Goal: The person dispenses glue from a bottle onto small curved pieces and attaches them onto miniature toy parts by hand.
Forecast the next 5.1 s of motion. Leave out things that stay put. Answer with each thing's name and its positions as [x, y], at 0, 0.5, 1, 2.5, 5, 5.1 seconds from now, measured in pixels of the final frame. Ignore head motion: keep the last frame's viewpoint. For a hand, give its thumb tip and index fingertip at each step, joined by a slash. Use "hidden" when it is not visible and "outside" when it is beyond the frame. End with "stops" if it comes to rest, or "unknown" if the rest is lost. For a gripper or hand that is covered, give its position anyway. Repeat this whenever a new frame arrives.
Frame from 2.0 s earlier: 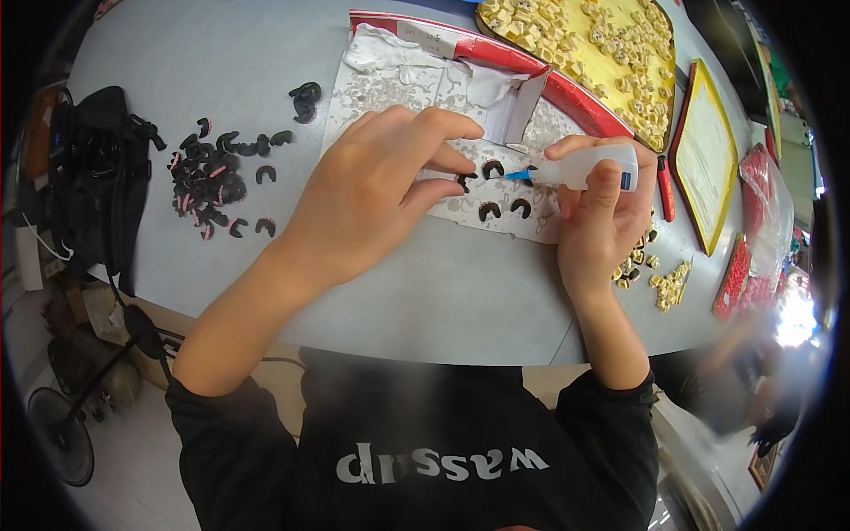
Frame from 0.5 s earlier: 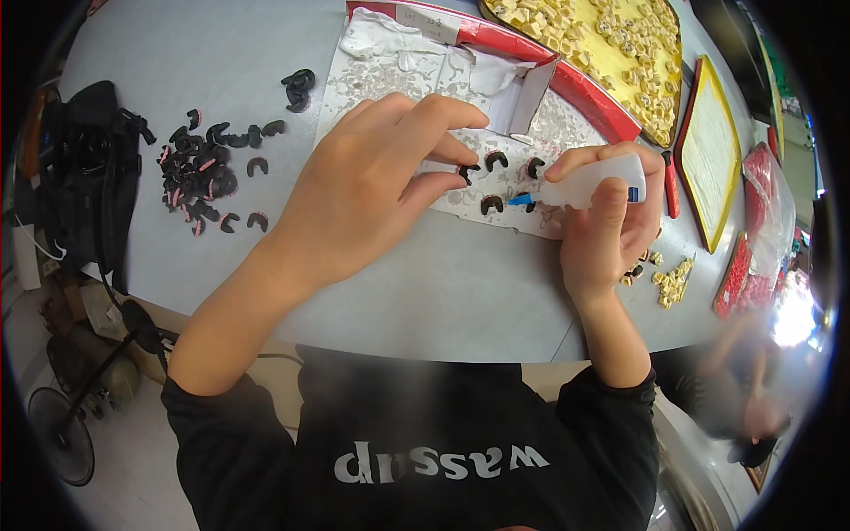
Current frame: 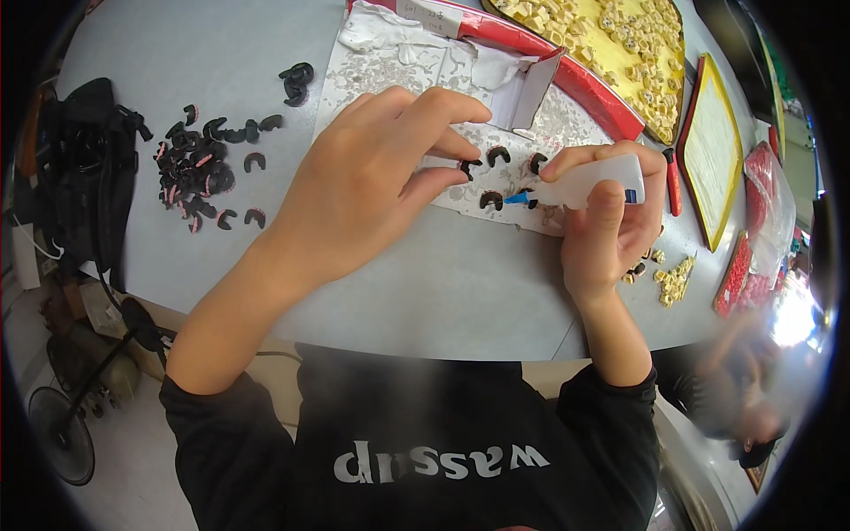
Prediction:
white glue bottle with blue nozzle: [592, 183] [591, 187] [603, 195] [626, 201] [634, 190] [633, 191]
right hand: [607, 184]/[606, 154] [604, 190]/[606, 159] [619, 194]/[626, 160] [656, 197]/[657, 165] [653, 187]/[671, 164] [651, 185]/[670, 163]

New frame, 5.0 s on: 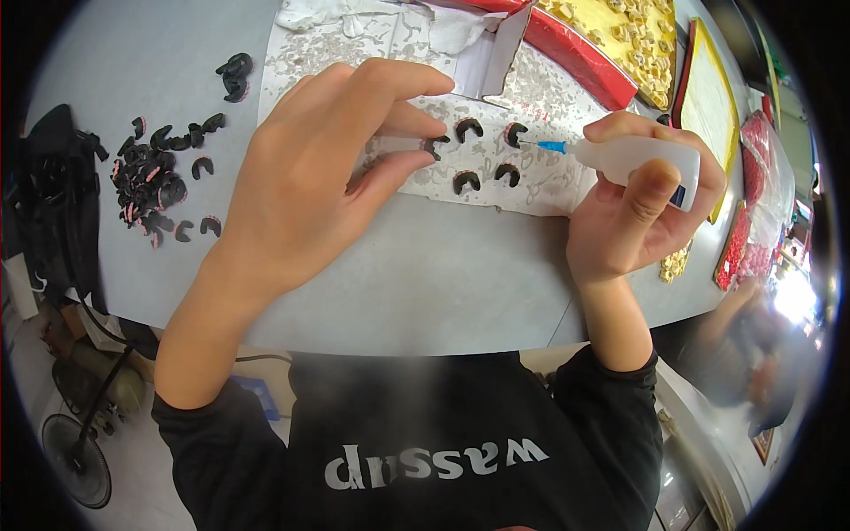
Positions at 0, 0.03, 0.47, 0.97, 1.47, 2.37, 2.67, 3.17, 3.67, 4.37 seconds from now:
white glue bottle with blue nozzle: [632, 162] [631, 162] [627, 160] [634, 154] [636, 151] [669, 189] [618, 162] stops
black curved piece: [436, 145] [437, 145] [437, 145] [435, 145] [435, 144] [424, 149] [424, 146] [403, 134] [416, 130] [596, 196]
cream miniature toy head: hidden hidden hidden hidden hidden hidden hidden hidden [680, 245] [613, 186]
left hand: [402, 150]/[430, 85] [402, 150]/[430, 85] [405, 150]/[435, 87] [404, 149]/[433, 85] [404, 149]/[433, 85] [393, 162]/[426, 93] [404, 164]/[402, 74] [385, 156]/[365, 57] [388, 156]/[368, 45] [551, 201]/[612, 131]
right hand: [656, 157]/[673, 130] [653, 156]/[672, 129] [643, 150]/[668, 126] [662, 155]/[669, 122] [658, 136]/[671, 121] [618, 190]/[681, 187] [562, 175]/[598, 151] [657, 259]/[670, 254] [675, 256]/[684, 248] [613, 210]/[621, 165]

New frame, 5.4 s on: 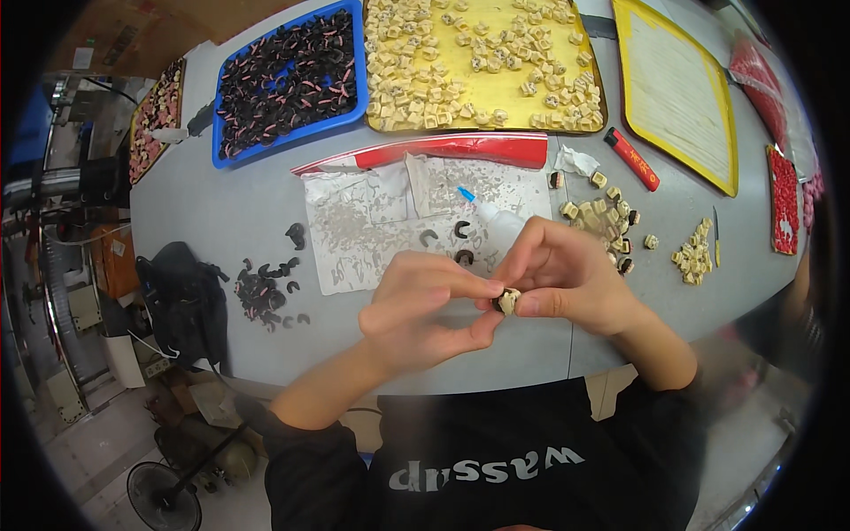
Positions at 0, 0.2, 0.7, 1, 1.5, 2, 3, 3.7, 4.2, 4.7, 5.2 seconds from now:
black curved piece: [499, 301] [502, 314] hidden hidden hidden hidden [493, 345] [506, 349] stops
cream miniature toy head: [510, 301] [511, 313] [506, 352] [505, 358] [507, 361] [508, 363] [503, 343] [515, 349] stops
left hand: [499, 311]/[460, 276] [503, 318]/[471, 281] [506, 377]/[475, 360] [503, 366]/[471, 371] [504, 385]/[485, 368] [503, 379]/[478, 378] [497, 368]/[451, 293] [497, 367]/[484, 299] [506, 372]/[490, 302] [503, 372]/[492, 306] [507, 376]/[485, 305]
right hand: [514, 310]/[512, 273] [519, 324]/[522, 253] [513, 369]/[525, 287] [515, 372]/[527, 295] [521, 374]/[532, 300] [518, 377]/[531, 305] [517, 361]/[520, 304] [511, 355]/[510, 327] [502, 361]/[514, 332] [511, 360]/[511, 333] [515, 359]/[501, 331]

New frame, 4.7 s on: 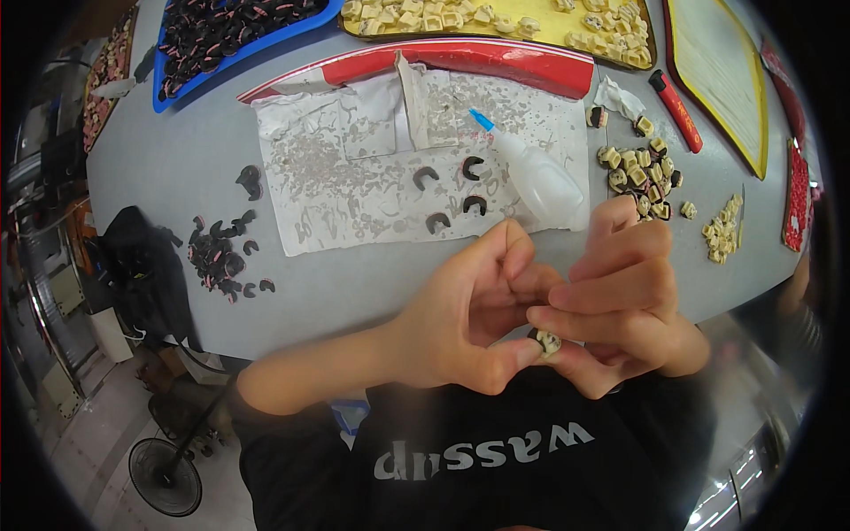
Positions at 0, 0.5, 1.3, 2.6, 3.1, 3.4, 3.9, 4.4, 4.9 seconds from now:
black curved piece: [425, 175] [425, 175] [425, 175] [414, 189] [410, 188] [454, 215] [524, 243] [534, 264] [541, 315]
cream miniature toy head: hidden hidden hidden hidden [729, 195] [770, 125] [581, 209] [549, 263] [550, 313]
left hand: [525, 367]/[515, 278] [532, 373]/[506, 276] [524, 348]/[499, 371] [402, 202]/[418, 178] [404, 205]/[415, 174] [434, 224]/[455, 195] [519, 251]/[492, 251] [524, 270]/[497, 281] [530, 318]/[518, 332]
right hand: [534, 347]/[541, 319] [540, 349]/[533, 320] [556, 372]/[552, 311] [748, 221]/[750, 211] [734, 207]/[734, 192] [776, 151]/[770, 115] [588, 225]/[577, 185] [564, 277]/[556, 237] [560, 337]/[597, 228]

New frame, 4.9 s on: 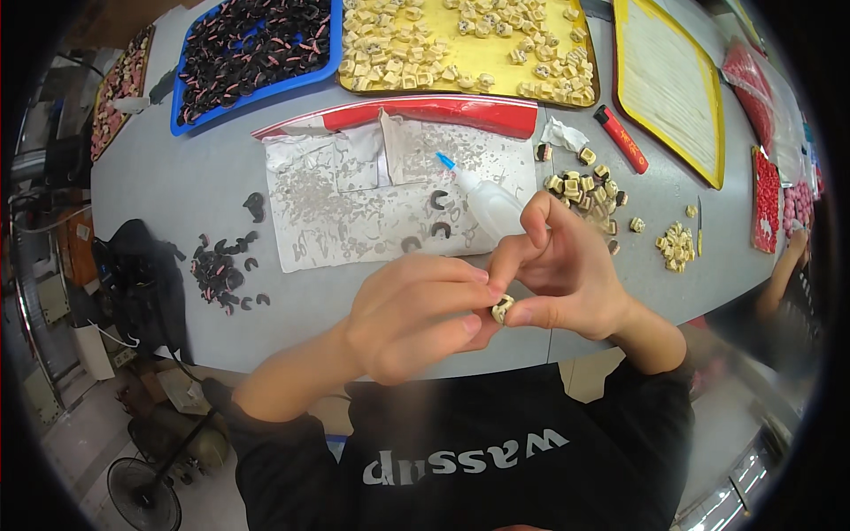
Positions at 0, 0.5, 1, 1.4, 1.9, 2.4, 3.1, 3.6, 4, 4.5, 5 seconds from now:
black curved piece: [495, 311] [494, 314] [493, 316] [493, 319] [495, 330] [495, 328] [491, 335] hidden hidden hidden hidden
cream miniature toy head: [503, 309] [499, 338] [498, 311] [504, 317] [506, 332] [506, 330] [504, 339] [499, 339] [541, 220] hidden hidden
left hand: [491, 320]/[473, 318] [497, 344]/[458, 361] [497, 341]/[460, 316] [487, 346]/[442, 268] [486, 358]/[471, 274] [485, 355]/[476, 276] [489, 369]/[467, 282] [484, 357]/[453, 362] [460, 287]/[448, 273] [395, 264]/[409, 247] [405, 260]/[405, 240]
right hand: [513, 328]/[540, 240] [507, 360]/[536, 265] [508, 330]/[530, 251] [500, 334]/[503, 282] [490, 348]/[501, 305] [491, 343]/[505, 304] [485, 342]/[500, 309] [499, 364]/[521, 310] [557, 240]/[569, 215] [693, 200]/[702, 183] [684, 205]/[685, 195]

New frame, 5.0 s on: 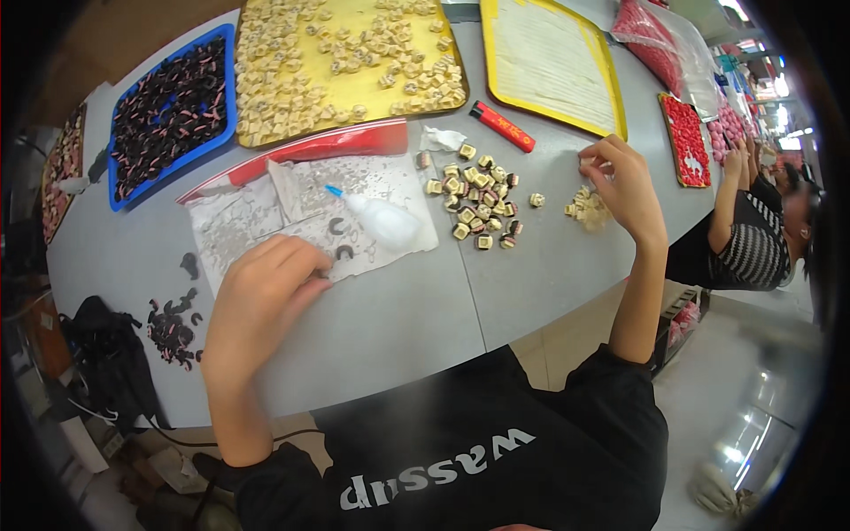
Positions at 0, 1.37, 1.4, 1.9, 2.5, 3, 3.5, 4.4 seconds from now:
black curved piece: [323, 273] [364, 274] [365, 274] [378, 287] hidden hidden [395, 321] [397, 331]
cream miniature toy head: hidden [399, 269] [400, 270] [399, 284] [409, 324] [411, 338] [419, 326] [423, 336]
left hand: [322, 288]/[316, 270] [384, 293]/[351, 274] [385, 294]/[352, 274] [392, 305]/[360, 293] [408, 342]/[377, 335] [412, 364]/[378, 340] [411, 358]/[361, 264] [412, 362]/[356, 279]
right hand: [588, 169]/[588, 159] [412, 284]/[395, 257] [411, 285]/[395, 257] [404, 297]/[402, 259] [422, 339]/[405, 260] [430, 357]/[408, 266] [423, 356]/[398, 309] [414, 343]/[395, 311]

